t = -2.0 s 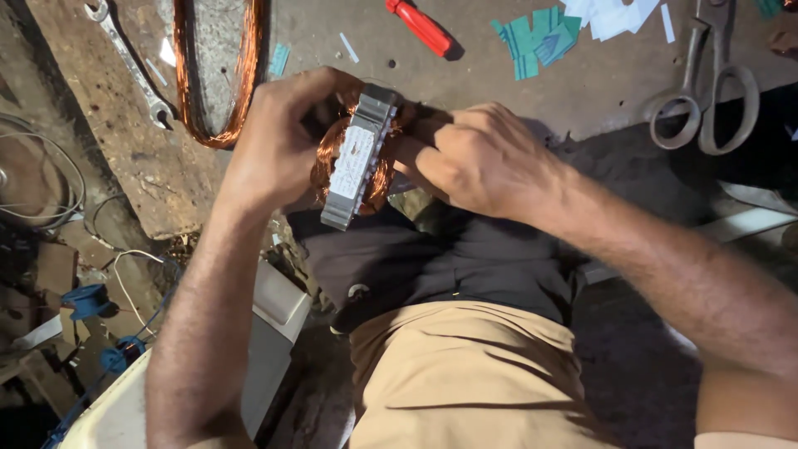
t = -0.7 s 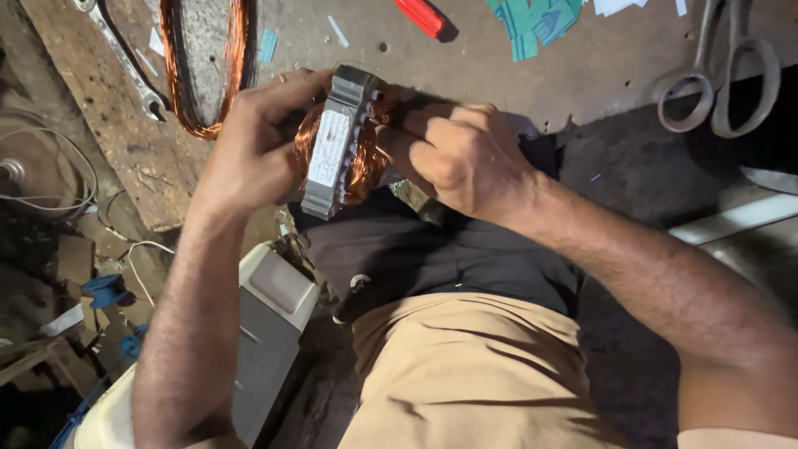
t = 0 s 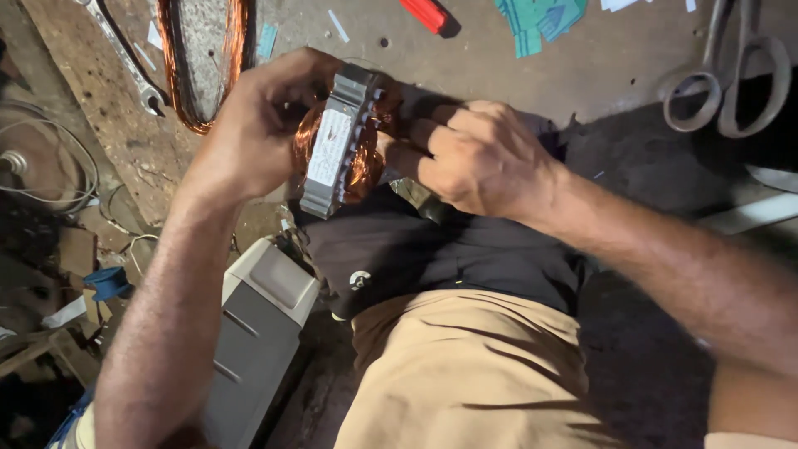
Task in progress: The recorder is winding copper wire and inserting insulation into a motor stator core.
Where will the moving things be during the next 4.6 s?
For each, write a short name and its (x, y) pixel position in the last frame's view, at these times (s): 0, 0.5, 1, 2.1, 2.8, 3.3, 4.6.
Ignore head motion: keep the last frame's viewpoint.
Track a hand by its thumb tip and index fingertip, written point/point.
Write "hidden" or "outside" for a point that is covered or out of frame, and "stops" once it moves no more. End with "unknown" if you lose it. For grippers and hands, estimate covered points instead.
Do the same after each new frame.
motor stator core with copper windings: (340, 141) (347, 151) (344, 166) (348, 150) (361, 142) (358, 144) (364, 151)
left hand: (352, 136)/(349, 84) (354, 140)/(365, 56) (337, 156)/(364, 77) (297, 139)/(313, 63) (306, 118)/(335, 71) (317, 108)/(333, 72) (328, 113)/(360, 86)
right hand: (418, 158)/(391, 143) (442, 182)/(458, 183) (432, 171)/(456, 155) (404, 126)/(413, 95) (391, 117)/(397, 96) (387, 122)/(395, 103) (400, 97)/(384, 20)

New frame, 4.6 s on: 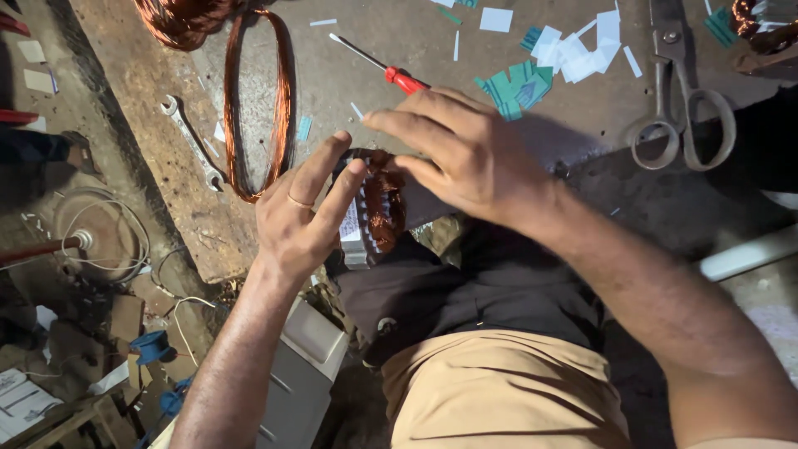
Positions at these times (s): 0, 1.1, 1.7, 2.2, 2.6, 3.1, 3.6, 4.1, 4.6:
motor stator core with copper windings: (368, 208) (369, 208) (365, 208) (371, 211) (368, 212) (365, 219) (361, 223) (365, 196) (356, 209)
left hand: (338, 180)/(360, 160) (334, 187)/(359, 160) (336, 203)/(361, 163) (361, 222)/(369, 162) (341, 207)/(361, 161) (363, 190)/(343, 155) (336, 197)/(335, 149) (369, 201)/(369, 122) (323, 210)/(359, 122)
right hand: (395, 164)/(376, 112) (425, 194)/(404, 172) (398, 190)/(400, 149) (395, 186)/(383, 142) (395, 174)/(384, 152) (403, 180)/(374, 128) (419, 233)/(416, 220) (422, 197)/(402, 203) (415, 202)/(358, 133)

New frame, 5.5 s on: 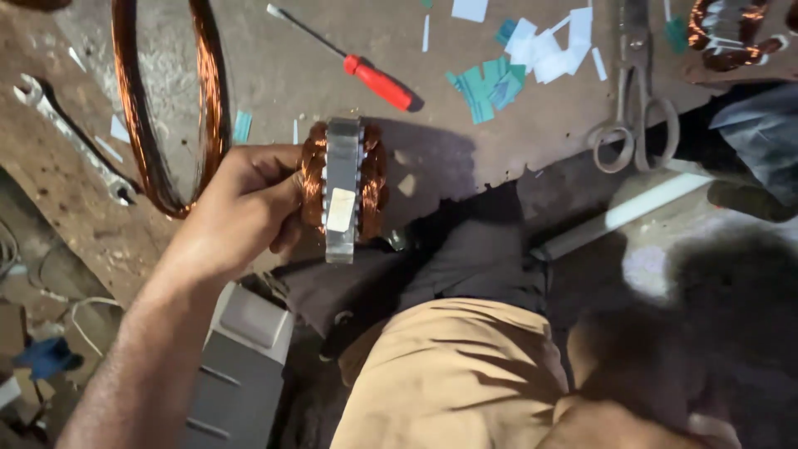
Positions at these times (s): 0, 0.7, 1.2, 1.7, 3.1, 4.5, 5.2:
motor stator core with copper windings: (343, 188) (332, 198) (327, 200) (328, 199) (320, 201) stops
left hand: (310, 182)/(328, 199) (314, 185)/(322, 198) (316, 186)/(321, 192) (316, 191)/(326, 195) (320, 188)/(325, 195) (291, 219)/(305, 208) (312, 203)/(314, 185)
right hand: (487, 270)/(484, 248) (373, 207)/(382, 195) (389, 216)/(384, 202) (382, 221)/(382, 202) (394, 234)/(369, 212) (362, 214)/(365, 196) (355, 207)/(345, 175)

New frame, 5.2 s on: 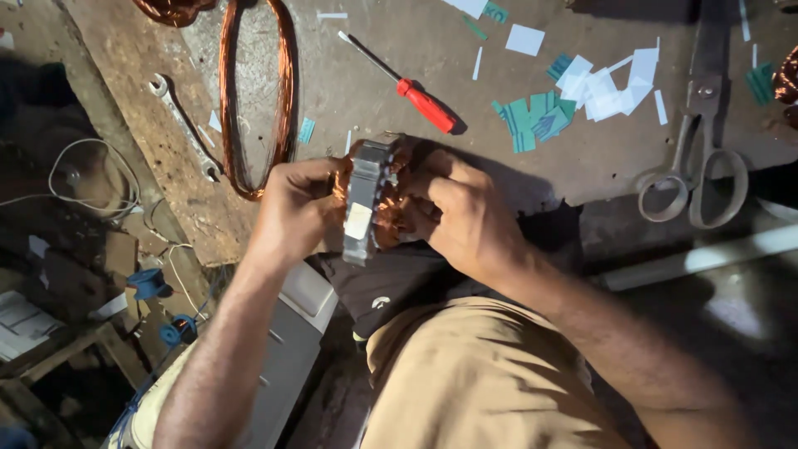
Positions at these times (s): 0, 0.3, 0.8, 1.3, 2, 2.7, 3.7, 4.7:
motor stator core with copper windings: (370, 200) (372, 197) (369, 188) (366, 188) (381, 174) stops
red-handled screwdriver: (404, 86) (404, 86) (404, 86) (404, 86) (505, 237) (462, 249) (467, 232) (466, 236)
left hand: (362, 196)/(366, 180) (361, 190)/(364, 184) (354, 183)/(359, 160) (356, 176)/(364, 148) (366, 163)/(382, 136) (359, 163)/(380, 136) (365, 164)/(382, 144) (378, 165)/(389, 141)
right hand: (401, 209)/(397, 178) (409, 208)/(406, 182) (426, 230)/(430, 219) (433, 230)/(414, 219) (491, 245)/(497, 222) (439, 235)/(444, 227) (451, 239)/(454, 226) (442, 237)/(450, 229)

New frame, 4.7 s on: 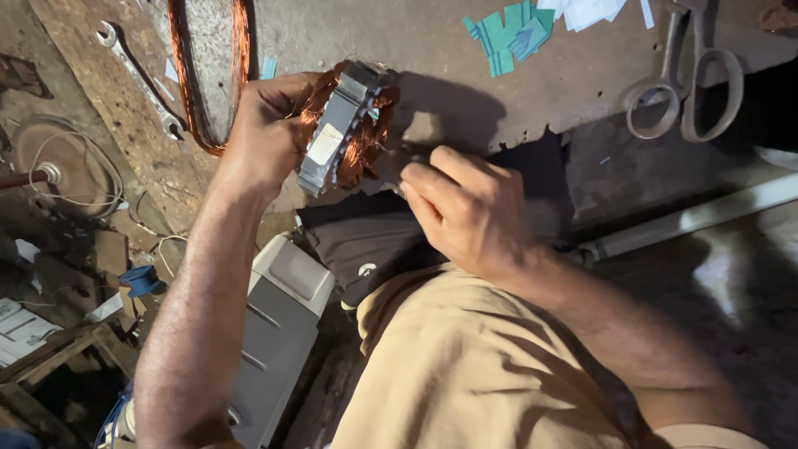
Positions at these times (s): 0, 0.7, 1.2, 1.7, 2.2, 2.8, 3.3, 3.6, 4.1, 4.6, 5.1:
motor stator core with copper windings: (344, 127) (345, 127) (352, 126) (348, 133) (348, 135) (349, 137) (350, 134) (351, 134) (348, 130) (357, 139) (360, 145)
red-handled screwdriver: (424, 177) (432, 181) (398, 194) (398, 188) (438, 179) (429, 179) (433, 174) (422, 162) (436, 162) (464, 48) (464, 48)
left hand: (339, 120)/(348, 92) (330, 126)/(347, 94) (331, 122)/(351, 92) (338, 125)/(346, 108) (342, 123)/(349, 110) (350, 123)/(356, 102) (327, 137)/(351, 105) (349, 117)/(357, 106) (344, 118)/(343, 112) (313, 110)/(333, 125) (342, 142)/(350, 148)
right hand: (403, 184)/(410, 174) (424, 188)/(429, 155) (393, 171)/(378, 160) (410, 174)/(380, 147) (429, 185)/(435, 157) (435, 192)/(425, 175) (433, 188)/(406, 157) (428, 181)/(393, 144) (439, 179)/(424, 169) (441, 110)/(439, 100) (416, 166)/(422, 139)

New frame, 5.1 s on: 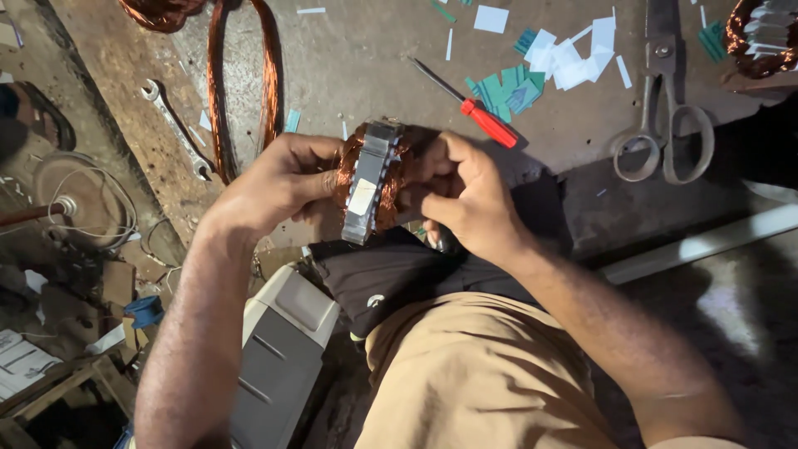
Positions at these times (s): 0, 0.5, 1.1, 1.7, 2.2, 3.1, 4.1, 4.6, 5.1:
motor stator core with copper windings: (370, 182) (367, 177) (359, 180) (359, 173) stops
red-handled screwdriver: (468, 107) (468, 107) (468, 107) (468, 107) (468, 107) (468, 107) (428, 198) stops
left hand: (354, 180)/(361, 185) (350, 170)/(351, 152) (333, 176)/(346, 150) (347, 159)/(350, 150) (348, 163)/(362, 136) (339, 166)/(352, 150) (339, 164)/(360, 141) (351, 160)/(360, 148) (348, 162)/(358, 149)
right hand: (421, 201)/(426, 177) (397, 197)/(408, 186) (393, 195)/(403, 184) (403, 216)/(382, 195) (399, 206)/(384, 187) (437, 173)/(427, 170) (413, 218)/(406, 206) (429, 221)/(410, 206) (434, 223)/(413, 210)

